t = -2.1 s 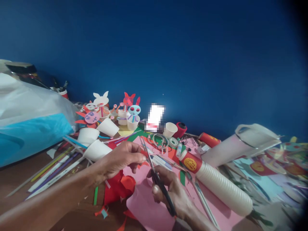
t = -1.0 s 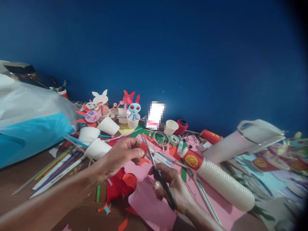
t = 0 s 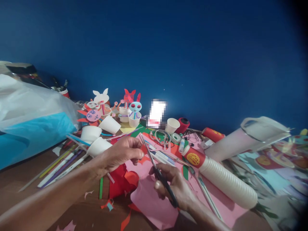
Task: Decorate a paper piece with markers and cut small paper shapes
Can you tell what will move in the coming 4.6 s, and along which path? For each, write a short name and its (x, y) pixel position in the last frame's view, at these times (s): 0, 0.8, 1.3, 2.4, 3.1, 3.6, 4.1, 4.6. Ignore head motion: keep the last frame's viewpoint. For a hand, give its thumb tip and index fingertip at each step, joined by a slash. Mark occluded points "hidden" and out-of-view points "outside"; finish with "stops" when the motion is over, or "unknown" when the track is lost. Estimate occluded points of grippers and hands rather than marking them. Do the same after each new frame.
black-handled scissors: (158, 172) (166, 160) (181, 152) (159, 170) stops
small red paper piece: (144, 150) (155, 180) (161, 166) (151, 150) (151, 150) (149, 152) stops
left hand: (144, 155)/(142, 155) (151, 186)/(153, 186) (162, 174)/(163, 174) (152, 152)/(153, 155) (151, 153)/(152, 155) (148, 154)/(150, 156) stops
right hand: (151, 185)/(151, 176) (159, 180)/(160, 162) (167, 163)/(172, 154) (155, 182)/(152, 170) (155, 182)/(152, 172) (155, 186)/(152, 175) stops

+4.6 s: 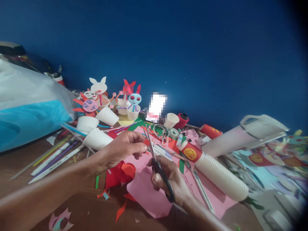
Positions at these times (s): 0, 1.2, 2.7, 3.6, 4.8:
left hand: (147, 147)/(147, 149) (142, 147)/(143, 149) (146, 141)/(145, 144) (143, 147)/(144, 148) (139, 147)/(140, 147)
right hand: (152, 177)/(150, 167) (150, 181)/(150, 170) (153, 175)/(151, 167) (155, 180)/(150, 171) (157, 180)/(154, 172)

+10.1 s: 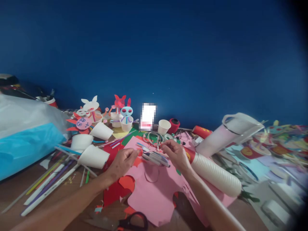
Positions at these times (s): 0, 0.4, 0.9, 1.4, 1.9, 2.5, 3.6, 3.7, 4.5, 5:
small red paper piece: (140, 153) hidden hidden hidden hidden hidden (156, 146) (154, 144) (144, 140) (143, 140)
pink paper circle: (152, 174) (152, 174) (152, 174) (150, 170) (149, 166) (141, 155) (133, 146) (135, 147) (135, 150) (138, 155)
left hand: (139, 152)/(131, 163) (144, 162)/(133, 169) (145, 166)/(136, 176) (143, 158)/(140, 168) (146, 161)/(146, 167) (142, 155)/(141, 154) (130, 144)/(131, 145) (131, 145)/(132, 146) (133, 148)/(133, 150) (137, 152)/(137, 154)
right hand: (164, 146)/(162, 147) (159, 163)/(154, 165) (157, 169)/(156, 172) (155, 173)/(153, 174) (157, 161)/(154, 163) (154, 155)/(153, 155) (159, 147)/(159, 149) (155, 146)/(154, 147) (147, 139)/(147, 140) (147, 139)/(147, 139)

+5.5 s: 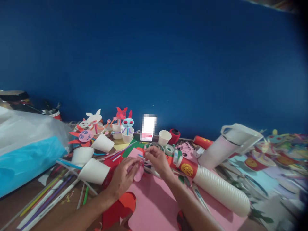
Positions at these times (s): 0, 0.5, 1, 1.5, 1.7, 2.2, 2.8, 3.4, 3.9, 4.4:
small red paper piece: (143, 156) hidden hidden hidden hidden hidden (115, 140) hidden hidden hidden
white and blue glue stick: (176, 157) (176, 157) (176, 157) (179, 147) (180, 142) (131, 169) (138, 154) (134, 152) (133, 153) (131, 155)
left hand: (139, 165)/(142, 160) (137, 159)/(138, 163) (137, 160)/(137, 164) (138, 161)/(137, 165) (135, 158)/(135, 161) (129, 149)/(126, 150) (119, 142)/(117, 145) (139, 158)/(140, 158) (132, 151)/(135, 149) (133, 153)/(136, 150)
right hand: (147, 153)/(146, 154) (140, 163)/(137, 163) (174, 148)/(179, 149) (177, 151)/(180, 144) (177, 146)/(181, 136) (133, 179)/(132, 179) (138, 161)/(137, 159) (136, 161)/(134, 156) (142, 155)/(139, 169) unknown

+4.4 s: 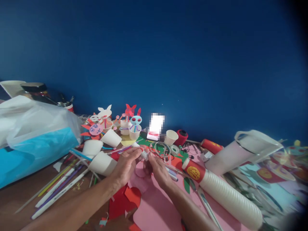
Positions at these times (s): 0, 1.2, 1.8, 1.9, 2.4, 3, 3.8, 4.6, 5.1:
white and blue glue stick: (141, 151) (140, 152) (140, 151) (142, 154) (156, 145) (149, 153) (150, 155) (149, 154) (151, 152)
left hand: (142, 150)/(145, 148) (142, 150)/(145, 149) (144, 153)/(146, 155) (144, 153)/(146, 155) (137, 148)/(140, 147) (137, 147)/(139, 146) (138, 156)/(143, 147) stops

